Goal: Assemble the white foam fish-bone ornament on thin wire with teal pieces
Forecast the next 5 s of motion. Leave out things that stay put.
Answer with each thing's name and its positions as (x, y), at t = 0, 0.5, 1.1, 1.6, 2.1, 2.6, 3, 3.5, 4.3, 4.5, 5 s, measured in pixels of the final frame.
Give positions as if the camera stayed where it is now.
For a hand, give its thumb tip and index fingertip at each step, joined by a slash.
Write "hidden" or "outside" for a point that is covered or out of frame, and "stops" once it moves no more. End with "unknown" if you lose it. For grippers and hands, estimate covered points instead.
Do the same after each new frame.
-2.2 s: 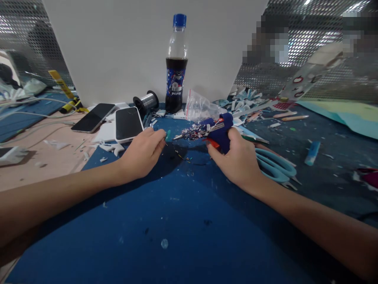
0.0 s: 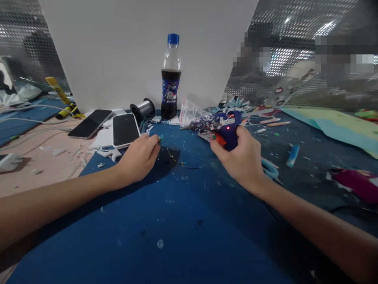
dark blue hot glue gun: (224, 129) (263, 110) (259, 132) (263, 136) (264, 140) (266, 143) stops
thin metal wire piece: (176, 162) (175, 161) (176, 161) (176, 162) (178, 162) (178, 159) (173, 157) (183, 160) stops
left hand: (157, 144)/(153, 153) (158, 144)/(155, 153) (159, 145)/(155, 153) (159, 147)/(156, 154) (159, 145)/(154, 154) (160, 146)/(156, 158) (161, 145)/(157, 157) (170, 153)/(164, 167) (170, 158)/(166, 168) stops
right hand: (211, 139)/(226, 141) (252, 117)/(253, 132) (252, 137)/(259, 141) (258, 137)/(270, 143) (248, 125)/(266, 128) (179, 181)/(175, 144) (179, 164)/(179, 166) (191, 155)/(194, 172) (191, 158)/(195, 168) stops

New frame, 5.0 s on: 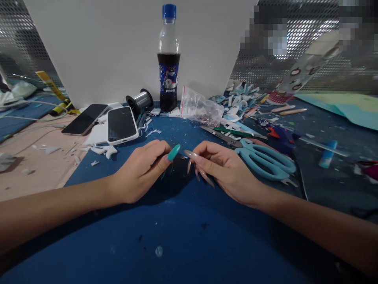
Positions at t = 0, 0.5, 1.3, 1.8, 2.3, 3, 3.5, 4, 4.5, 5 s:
thin metal wire piece: (184, 157) (182, 159) (182, 161) (184, 164) (184, 167) (184, 167) (185, 165) (179, 154) (180, 151) (182, 147)
left hand: (172, 155)/(167, 166) (171, 155)/(166, 168) (168, 158)/(166, 168) (169, 158)/(168, 168) (171, 161)/(169, 172) (172, 163)/(169, 172) (170, 157)/(168, 168) (167, 144)/(164, 159) (166, 142)/(163, 157) (165, 139)/(164, 154)
right hand: (191, 156)/(195, 164) (190, 157)/(193, 167) (189, 160)/(191, 170) (192, 164)/(188, 171) (191, 169)/(187, 180) (190, 168)/(188, 181) (199, 170)/(191, 168) (201, 151)/(189, 160) (198, 146)/(191, 156) (201, 143)/(200, 144)

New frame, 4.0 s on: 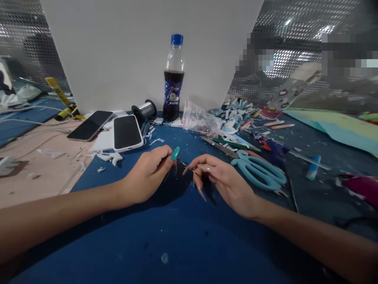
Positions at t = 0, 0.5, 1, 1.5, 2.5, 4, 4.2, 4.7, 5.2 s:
thin metal wire piece: (184, 164) (185, 162) (186, 158) (184, 154) (183, 151) (183, 151) (183, 151) (187, 153) (190, 157)
left hand: (173, 155)/(170, 168) (172, 153)/(169, 166) (172, 150)/(169, 164) (163, 145)/(163, 158) stops
right hand: (204, 163)/(193, 170) (202, 159)/(195, 166) (204, 155)/(203, 156) (205, 152)/(206, 153) (214, 147)/(205, 153) (217, 147)/(205, 161) (217, 148)/(205, 161) (216, 150)/(205, 162) (215, 153)/(207, 167)

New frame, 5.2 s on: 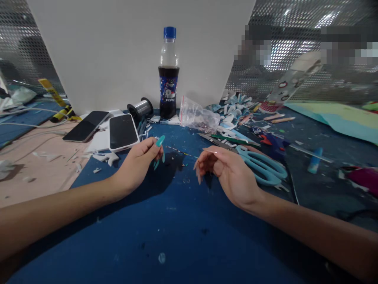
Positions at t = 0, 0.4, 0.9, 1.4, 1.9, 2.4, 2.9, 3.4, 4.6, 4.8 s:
thin metal wire piece: (185, 154) (188, 155) (195, 159) (192, 158) (182, 163) (183, 169) (198, 174) (206, 173) (212, 161) (213, 162)
left hand: (161, 143)/(159, 156) (160, 144)/(159, 156) (161, 144)/(159, 157) (162, 146)/(160, 160) (171, 156)/(167, 170) (174, 161)/(171, 174) (167, 161)/(169, 141) (198, 243)/(204, 194) (191, 143)/(186, 129) (187, 156)/(190, 140)
right hand: (211, 149)/(203, 163) (213, 149)/(205, 163) (213, 147)/(207, 164) (221, 155)/(208, 172) (190, 176)/(181, 163) (189, 177)/(180, 178) (204, 152)/(195, 160) (216, 147)/(204, 153) (219, 140)/(204, 145) (216, 140)/(203, 144)

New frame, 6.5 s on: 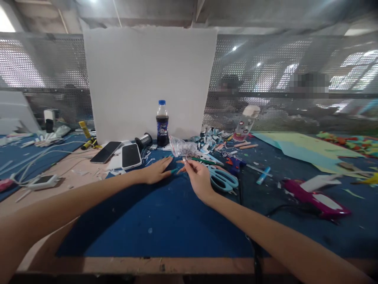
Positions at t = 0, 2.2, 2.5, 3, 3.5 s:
left hand: (172, 172)/(173, 159) (174, 168)/(173, 156) (155, 162)/(160, 158) (141, 150)/(130, 141) (143, 149)/(128, 140)

